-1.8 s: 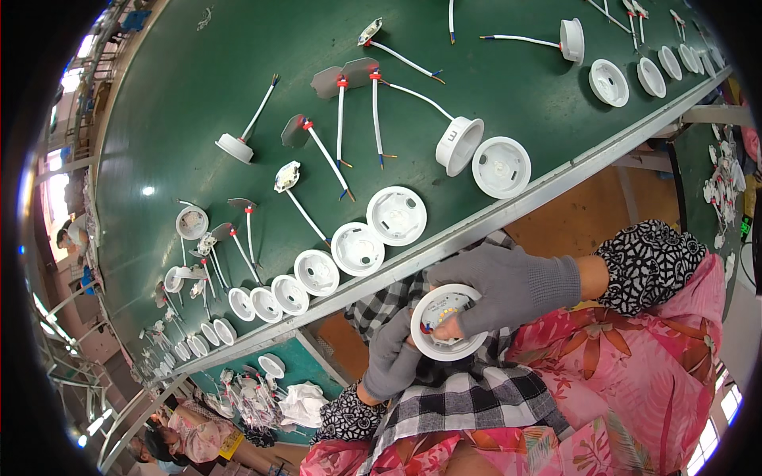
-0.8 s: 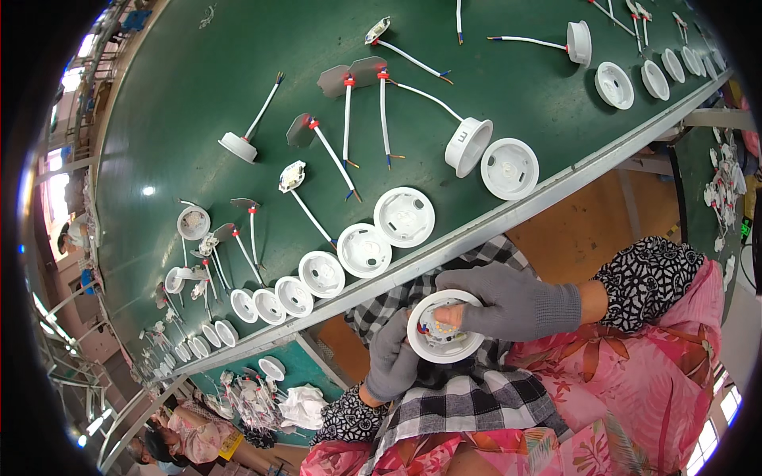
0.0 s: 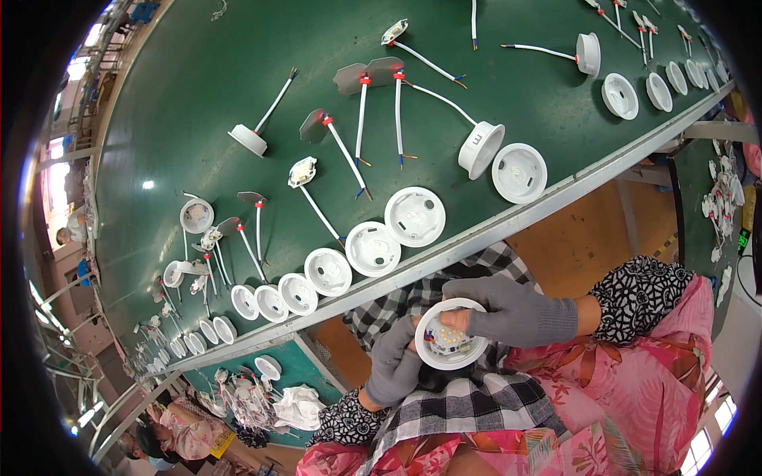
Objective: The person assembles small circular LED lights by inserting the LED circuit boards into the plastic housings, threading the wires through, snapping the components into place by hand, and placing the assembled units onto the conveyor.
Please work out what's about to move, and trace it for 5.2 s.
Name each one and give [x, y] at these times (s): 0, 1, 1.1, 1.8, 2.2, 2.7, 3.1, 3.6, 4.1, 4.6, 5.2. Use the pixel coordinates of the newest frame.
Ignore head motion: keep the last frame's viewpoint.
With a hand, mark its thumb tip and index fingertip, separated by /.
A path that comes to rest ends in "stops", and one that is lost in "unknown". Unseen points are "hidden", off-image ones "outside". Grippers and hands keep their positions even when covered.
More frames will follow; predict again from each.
white round LED light with wire: [452, 333] [439, 335] [438, 334] [430, 322] [400, 307] [401, 318] [400, 322] [401, 327] [406, 332] [401, 327] [390, 325]
left hand: [419, 336]/[431, 317] [408, 333]/[423, 313] [407, 333]/[423, 313] [375, 319]/[368, 284] [381, 308]/[380, 282] [377, 308]/[381, 283] [382, 312]/[390, 289] [384, 315]/[395, 295] [386, 324]/[391, 300] [385, 323]/[388, 300] [377, 317]/[379, 300]
right hand: [446, 320]/[445, 318] [435, 337]/[429, 310] [435, 337]/[428, 311] [418, 328]/[413, 293] [395, 309]/[400, 293] [409, 303]/[417, 286] [404, 310]/[414, 300] [406, 313]/[412, 304] [407, 318]/[414, 308] [398, 320]/[403, 313] [393, 312]/[396, 305]

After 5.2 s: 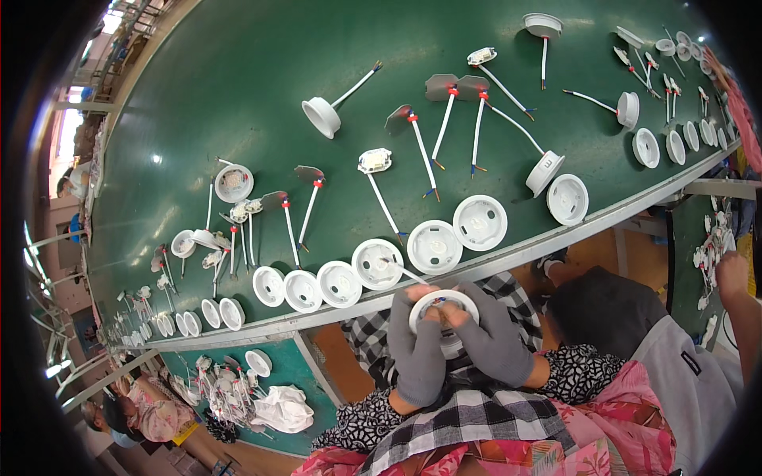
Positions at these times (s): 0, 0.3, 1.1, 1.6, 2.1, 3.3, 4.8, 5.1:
white round LED light with wire: [444, 321] [446, 331] [418, 316] [418, 320] [421, 320] [416, 315] [412, 325] [412, 336]
left hand: [432, 312]/[434, 296] [437, 321]/[433, 303] [411, 313]/[402, 288] [419, 320]/[405, 289] [420, 317]/[409, 290] [379, 312]/[398, 286] [407, 326]/[405, 286] [410, 336]/[404, 293]
right hand: [452, 307]/[450, 302] [451, 319]/[451, 311] [440, 327]/[435, 306] [433, 315]/[435, 300] [429, 306]/[431, 302] [443, 312]/[427, 290] [414, 309]/[424, 305] [411, 329]/[406, 315]

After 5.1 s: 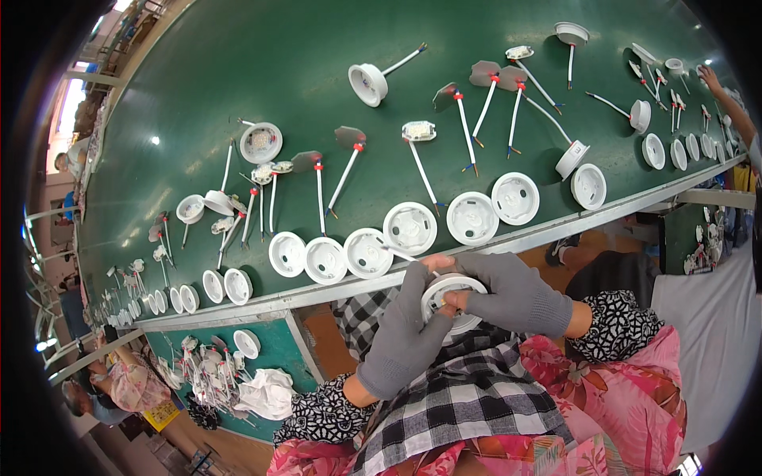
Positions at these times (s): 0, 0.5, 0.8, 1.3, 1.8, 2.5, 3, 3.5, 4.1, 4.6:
white round LED light with wire: [454, 305] [450, 302] [445, 304] [442, 308] [432, 304] [416, 268] [422, 276] [411, 292] [413, 298] [410, 299]
left hand: [452, 305]/[448, 260] [435, 303]/[432, 271] [431, 295]/[434, 272] [430, 300]/[434, 277] [431, 307]/[427, 263] [411, 281]/[408, 240] [408, 298]/[421, 263] [394, 290]/[402, 256] [400, 293]/[406, 264] [399, 289]/[406, 266]
right hand: [455, 297]/[446, 284] [451, 297]/[450, 280] [455, 294]/[458, 278] [449, 296]/[448, 285] [433, 300]/[424, 281] [440, 249]/[432, 255] [448, 234]/[435, 251] [420, 275]/[427, 261] [418, 279]/[425, 268] [412, 283]/[422, 277]

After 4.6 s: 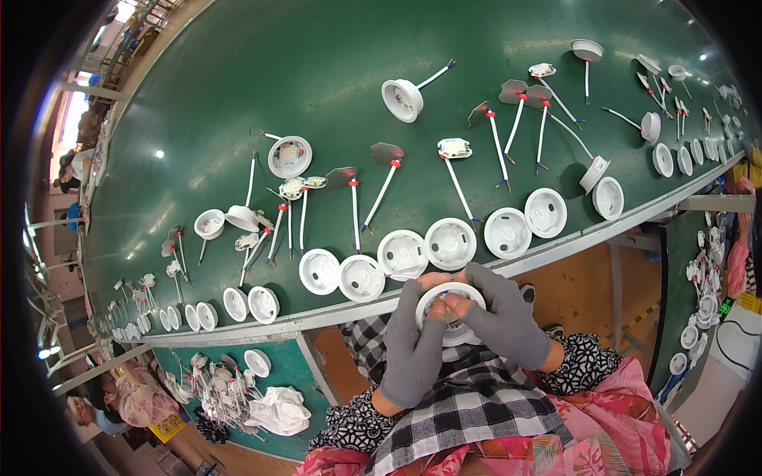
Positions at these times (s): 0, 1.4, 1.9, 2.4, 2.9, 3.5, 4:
white round LED light with wire: [450, 313] [477, 336] [507, 322] [484, 29] [487, 29] [467, 39] [497, 8]
left hand: [441, 304]/[446, 282] [430, 323]/[453, 295] [446, 334]/[457, 308] [475, 82]/[468, 86] [489, 47]/[489, 51] [464, 63]/[458, 71] [465, 83]/[447, 80]
right hand: [452, 298]/[458, 292] [479, 315]/[466, 299] [492, 316]/[477, 301] [579, 152]/[568, 155] [558, 189]/[547, 196] [541, 214]/[529, 217] [558, 199]/[551, 202]

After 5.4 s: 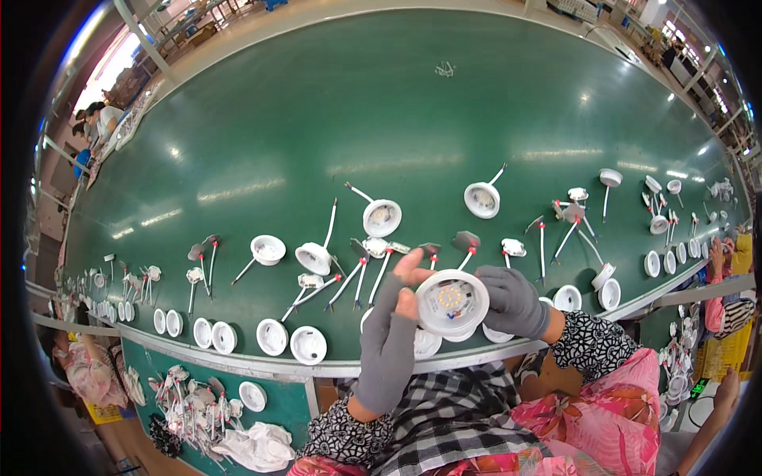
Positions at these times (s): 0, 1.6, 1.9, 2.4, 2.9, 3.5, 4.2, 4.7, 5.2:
white round LED light with wire: [451, 302] [423, 330] [399, 323] [424, 330] [428, 293] [545, 153] [539, 156] stops
white round LED light with wire: [482, 200] [482, 200] [482, 200] [482, 200] [482, 200] [482, 200] [482, 200] [481, 198] [431, 283]
left hand: [404, 289]/[415, 255] [434, 319]/[433, 298] [402, 312]/[397, 291] [416, 322]/[418, 301] [419, 287]/[431, 263] [409, 298]/[420, 285] [402, 355]/[415, 348] [406, 334]/[414, 315] [418, 280]/[421, 257]
right hand: [468, 313]/[463, 296] [456, 341]/[443, 317] [441, 341]/[427, 313] [426, 319]/[429, 318] [449, 334]/[444, 330] [554, 180]/[554, 172] [516, 177]/[530, 170] [485, 193]/[484, 199] [430, 272]/[431, 269]

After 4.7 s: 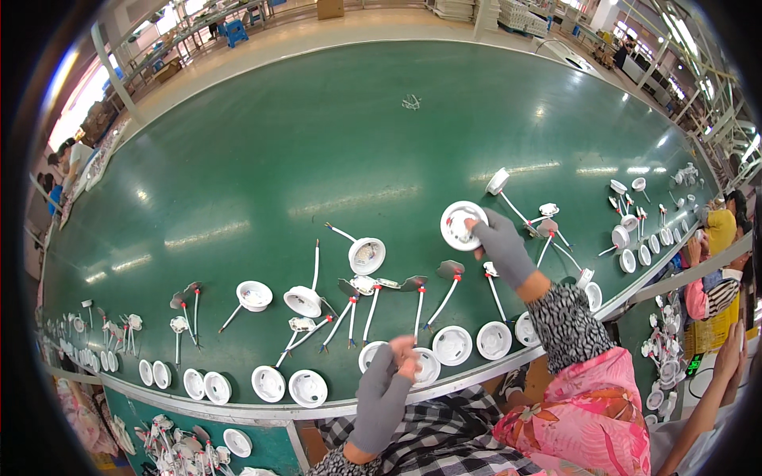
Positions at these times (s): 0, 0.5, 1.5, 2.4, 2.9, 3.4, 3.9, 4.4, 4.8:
white round LED light with wire: [463, 225] [427, 310] [424, 327] [418, 318] [413, 323] [412, 323] [409, 322] [476, 197] [458, 202]
left hand: [410, 362]/[414, 343] [416, 309]/[415, 287] [415, 321]/[416, 302] [397, 323]/[403, 301] [383, 325]/[396, 301] [383, 326]/[394, 304] [381, 326]/[390, 301] [371, 338]/[379, 316] [388, 352]/[396, 335]
right hand: [467, 220]/[465, 225] [427, 300]/[425, 298] [425, 312]/[423, 310] [444, 303]/[422, 319] [440, 310]/[429, 326] [436, 313]/[434, 331] [434, 314]/[427, 327] [484, 203]/[493, 206] [466, 220]/[474, 205]

